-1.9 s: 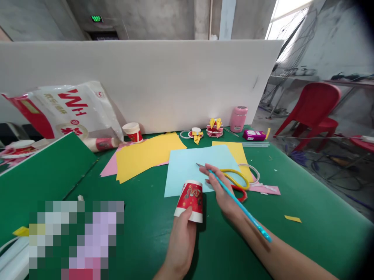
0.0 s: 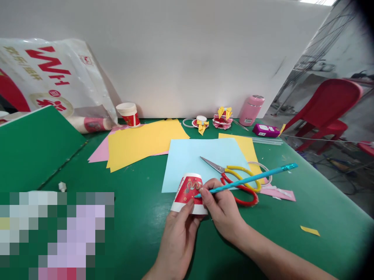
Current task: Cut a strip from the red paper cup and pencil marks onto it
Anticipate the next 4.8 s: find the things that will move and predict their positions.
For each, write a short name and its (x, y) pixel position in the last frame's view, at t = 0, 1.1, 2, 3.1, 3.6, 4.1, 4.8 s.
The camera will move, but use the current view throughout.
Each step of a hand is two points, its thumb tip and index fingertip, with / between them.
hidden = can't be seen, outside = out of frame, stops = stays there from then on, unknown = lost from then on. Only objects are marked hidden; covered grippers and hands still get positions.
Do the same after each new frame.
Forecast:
turquoise pencil: (241, 182) (241, 185) (239, 182) (235, 180) (236, 177) (233, 172) (238, 180)
left hand: (192, 197)/(194, 185) (192, 198)/(195, 186) (191, 199)/(196, 189) (193, 200)/(192, 184) (197, 202)/(194, 187) (196, 202)/(200, 201) (197, 199)/(199, 191)

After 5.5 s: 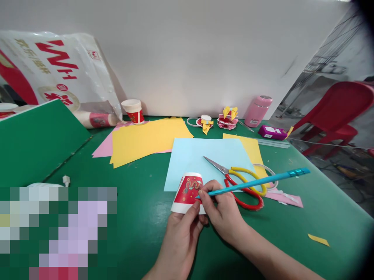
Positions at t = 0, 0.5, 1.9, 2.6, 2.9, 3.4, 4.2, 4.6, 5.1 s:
red patterned paper cup: (189, 193) (189, 193) (190, 194) (190, 193) (189, 193) (191, 194) (203, 203) (195, 196) (196, 196)
turquoise pencil: (247, 185) (248, 182) (246, 182) (248, 180) (245, 184) (260, 184) (249, 226) (279, 206) (257, 189)
left hand: (199, 198)/(201, 190) (199, 200)/(199, 187) (199, 200)/(201, 189) (198, 200)/(204, 195) (197, 200)/(200, 188) (197, 200)/(201, 197) (216, 214)/(216, 225) (205, 204)/(205, 215) (206, 204)/(207, 209)
right hand: (201, 193)/(202, 198) (203, 192)/(205, 199) (201, 191)/(204, 198) (204, 191)/(206, 198) (201, 192)/(203, 199) (219, 181)/(216, 186) (215, 180)/(210, 177) (235, 175)/(221, 167) (211, 190)/(209, 193)

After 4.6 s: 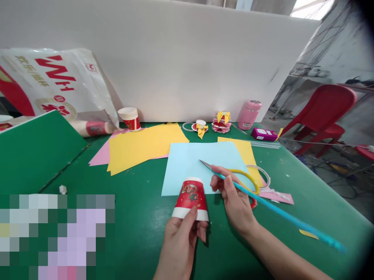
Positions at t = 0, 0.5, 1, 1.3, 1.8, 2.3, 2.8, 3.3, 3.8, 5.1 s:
turquoise pencil: (266, 203) (247, 188) (241, 186) (240, 187) (240, 188) (242, 186) (237, 185) (238, 185) (235, 184) (235, 186)
left hand: (200, 205)/(201, 216) (201, 206)/(202, 210) (201, 205)/(202, 203) (200, 204)/(203, 205) (200, 206)/(202, 202) (197, 205)/(201, 198) (196, 204)/(199, 198) (196, 205)/(199, 201) (198, 207)/(200, 196) (199, 208)/(198, 193)
right hand: (227, 176)/(214, 170) (205, 191)/(203, 195) (198, 195)/(202, 202) (198, 196)/(201, 202) (196, 197)/(199, 204) (197, 197)/(202, 203) (196, 198)/(198, 204) stops

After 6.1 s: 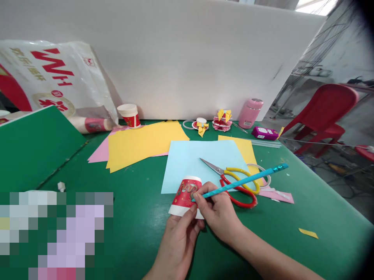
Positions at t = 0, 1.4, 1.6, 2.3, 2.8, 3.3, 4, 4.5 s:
red patterned paper cup: (187, 197) (203, 205) (203, 203) (195, 200) (192, 199) stops
turquoise pencil: (236, 184) (248, 217) (245, 217) (260, 197) (246, 188) (243, 188) (243, 189) (244, 186)
left hand: (196, 202)/(199, 195) (201, 208)/(201, 189) (207, 213)/(207, 207) (203, 205)/(206, 204) (204, 205)/(205, 205) (202, 205)/(205, 207) (199, 202)/(203, 205) (199, 205)/(203, 201)
right hand: (196, 196)/(198, 201) (218, 179)/(215, 172) (216, 178)/(212, 176) (212, 192)/(203, 197) (204, 194)/(207, 200) (200, 196)/(204, 201) stops

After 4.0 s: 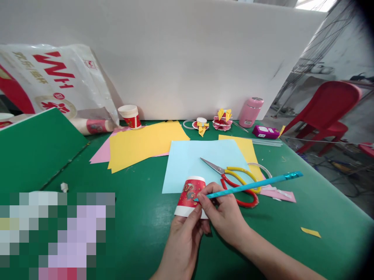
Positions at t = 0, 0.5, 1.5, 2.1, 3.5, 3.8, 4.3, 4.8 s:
turquoise pencil: (243, 188) (245, 185) (242, 184) (239, 185) (242, 182) (241, 180) (235, 182) (240, 179)
left hand: (200, 202)/(204, 204) (200, 204)/(203, 200) (201, 206)/(203, 205) (200, 207)/(202, 206) (199, 205)/(200, 199) (197, 204)/(200, 198) (199, 205)/(200, 196) (196, 202)/(198, 194)
right hand: (199, 196)/(202, 202) (199, 197)/(204, 202) (199, 195)/(204, 202) (198, 196)/(202, 201) (202, 192)/(206, 200) (203, 192)/(207, 199) (198, 193)/(200, 200) (205, 188)/(208, 196)

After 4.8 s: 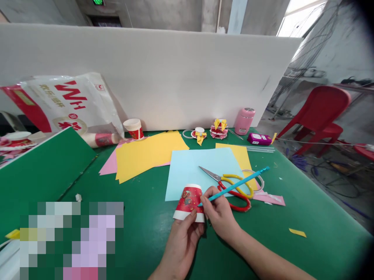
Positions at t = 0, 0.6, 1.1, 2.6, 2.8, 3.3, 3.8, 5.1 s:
red patterned paper cup: (190, 203) (204, 213) (201, 211) (191, 203) stops
turquoise pencil: (232, 187) (246, 224) (240, 220) (237, 196) (237, 196) (237, 199) (238, 197) (234, 192)
left hand: (196, 208)/(197, 201) (205, 218)/(206, 211) (206, 218)/(207, 220) (199, 210)/(201, 208) (199, 210)/(201, 211) (198, 210)/(201, 209) (197, 211)/(200, 208) (197, 209)/(199, 204)
right hand: (203, 196)/(205, 203) (215, 191)/(209, 185) (212, 188)/(208, 180) (201, 202)/(204, 207) (201, 202)/(203, 208) (199, 202)/(202, 208) (199, 201)/(203, 208) (201, 199)/(204, 207)

